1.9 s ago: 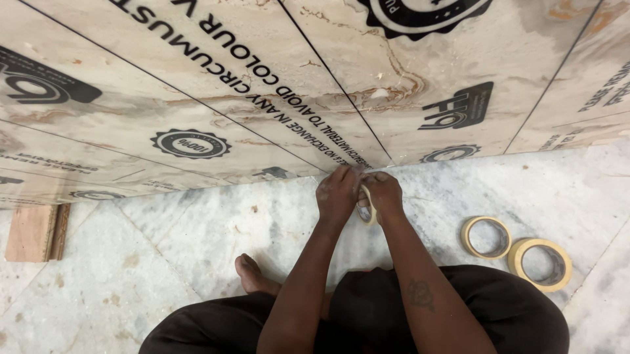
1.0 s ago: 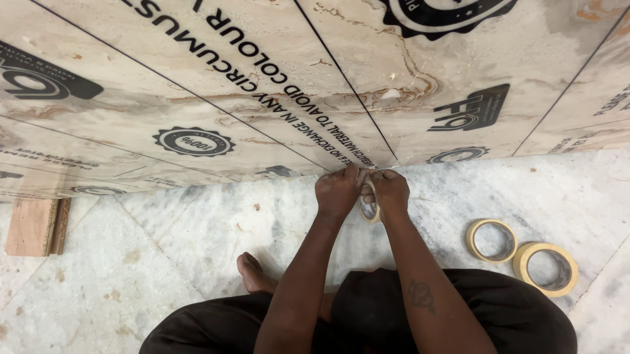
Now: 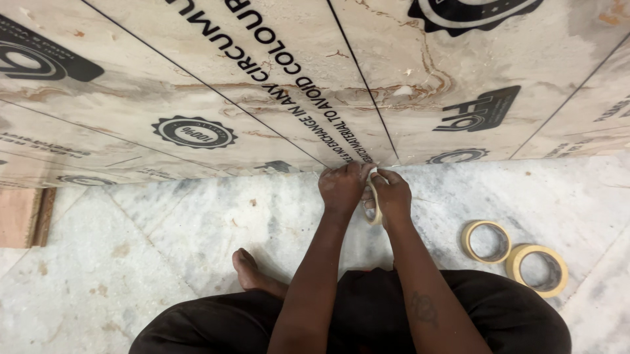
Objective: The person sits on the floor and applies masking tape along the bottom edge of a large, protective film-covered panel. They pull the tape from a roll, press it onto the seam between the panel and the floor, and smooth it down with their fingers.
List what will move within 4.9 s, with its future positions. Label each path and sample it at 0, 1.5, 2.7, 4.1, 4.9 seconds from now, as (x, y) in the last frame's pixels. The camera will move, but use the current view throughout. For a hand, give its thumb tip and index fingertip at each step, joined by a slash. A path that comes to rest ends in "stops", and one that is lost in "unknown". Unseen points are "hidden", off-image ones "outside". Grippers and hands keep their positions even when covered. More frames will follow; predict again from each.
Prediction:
cream masking tape roll: (372, 203) (370, 208) (373, 191) (388, 205) (385, 205)
left hand: (371, 163)/(355, 174) (369, 171)/(356, 186) (359, 173)/(361, 172) (369, 175)/(363, 173) (374, 176)/(365, 166)
right hand: (375, 173)/(370, 173) (371, 184)/(367, 190) (377, 171)/(374, 174) (413, 191)/(409, 186) (406, 189)/(403, 184)

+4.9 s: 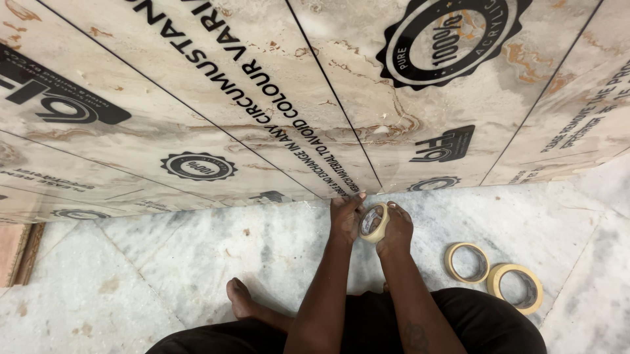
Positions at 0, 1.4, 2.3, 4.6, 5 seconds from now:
cream masking tape roll: (373, 222) (436, 252) (527, 258) outside (472, 228)
thin yellowish masking tape roll: (467, 263) (530, 304) outside stops
thick yellowish masking tape roll: (515, 288) (580, 334) outside stops
left hand: (364, 195)/(355, 186) (438, 249)/(435, 243) (528, 264)/(516, 251) outside (486, 225)/(471, 227)
right hand: (392, 207)/(389, 203) (525, 297)/(551, 271) outside outside outside

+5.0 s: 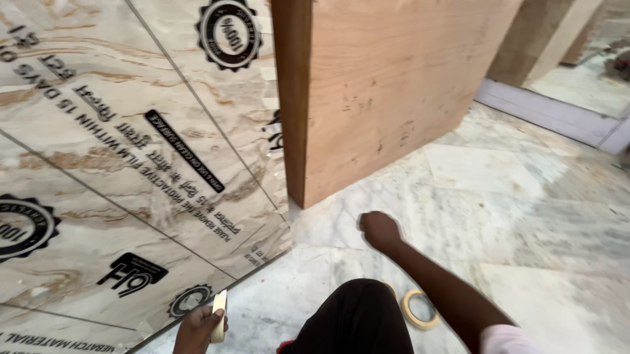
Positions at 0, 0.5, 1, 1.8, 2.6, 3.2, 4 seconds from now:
cream masking tape roll: (219, 316) (195, 332) (217, 317) (209, 331) (200, 342) (202, 340) (200, 335)
left hand: (222, 307)/(223, 315) (197, 335)/(199, 331) (214, 315)/(216, 314) (195, 323)/(187, 318) (173, 327)/(172, 327) (174, 317)/(171, 314) (170, 314)/(167, 311)
right hand: (367, 231)/(366, 230) (291, 229)/(300, 229) (238, 283)/(242, 284) (217, 347)/(214, 335) (190, 341)/(196, 326) (193, 318)/(192, 325) (192, 314)/(190, 320)

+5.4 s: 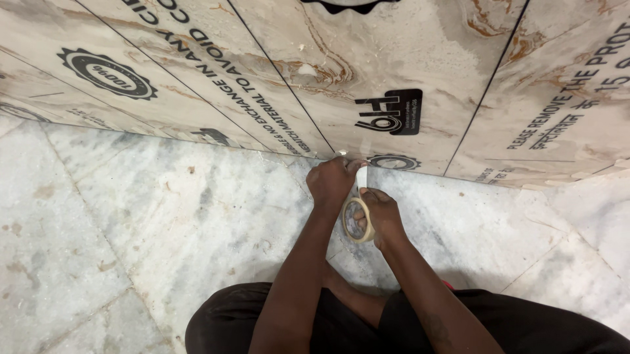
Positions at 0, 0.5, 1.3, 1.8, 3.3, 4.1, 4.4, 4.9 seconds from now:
cream masking tape roll: (356, 220) (355, 204) (358, 194) (358, 193) (409, 221) (409, 205) stops
left hand: (366, 162)/(345, 170) (360, 166)/(339, 173) (355, 168)/(357, 171) (355, 166)/(355, 172) (411, 205)/(408, 203) (412, 178)/(403, 175) (410, 179)/(397, 180) (413, 177)/(392, 189)
right hand: (363, 192)/(358, 193) (355, 177)/(355, 186) (360, 171)/(359, 177) (361, 172)/(360, 177) (403, 219)/(412, 191) (419, 180)/(411, 180) (417, 180)/(409, 179) (421, 178)/(413, 177)

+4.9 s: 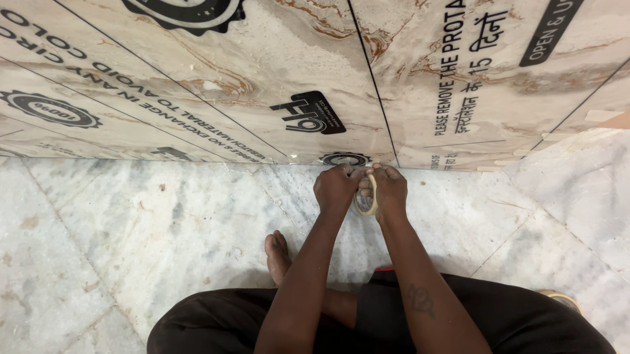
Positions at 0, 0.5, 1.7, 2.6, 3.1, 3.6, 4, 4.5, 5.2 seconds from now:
cream masking tape roll: (366, 195) (369, 195) (366, 202) (367, 196) (366, 191) (381, 198) (392, 204) (392, 197) (387, 196)
left hand: (367, 169)/(350, 183) (375, 162)/(355, 176) (366, 167)/(347, 179) (354, 167)/(360, 170) (358, 166)/(360, 168) (359, 169)/(353, 174) (379, 183)/(378, 179) (389, 182)/(385, 180) (386, 175)/(380, 167)
right hand: (376, 168)/(370, 168) (379, 172)/(370, 168) (368, 174)/(364, 180) (367, 170)/(365, 178) (370, 170)/(368, 174) (401, 183)/(392, 180) (394, 197)/(399, 177) (387, 195)/(405, 178) (395, 175)/(392, 174)

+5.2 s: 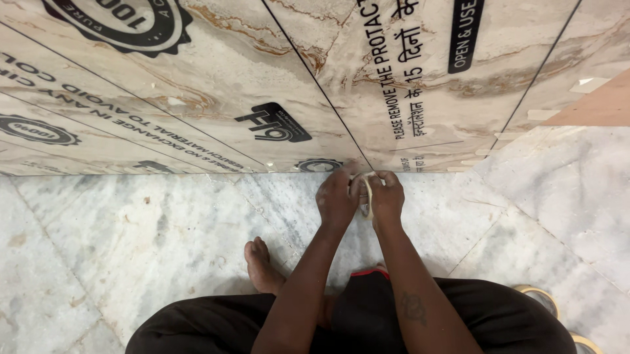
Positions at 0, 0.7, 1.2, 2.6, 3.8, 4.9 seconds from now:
cream masking tape roll: (365, 197) (366, 199) (367, 199) (370, 205) (373, 198) (386, 208)
left hand: (360, 176)/(354, 168) (368, 174)/(353, 184) (373, 170)/(365, 184) (364, 174)/(352, 185) (365, 174)/(368, 177) (360, 178)/(359, 178)
right hand: (372, 176)/(369, 175) (371, 173)/(369, 176) (374, 171)/(371, 175) (370, 179)/(366, 186) (374, 175)/(378, 181) (408, 194)/(400, 190)

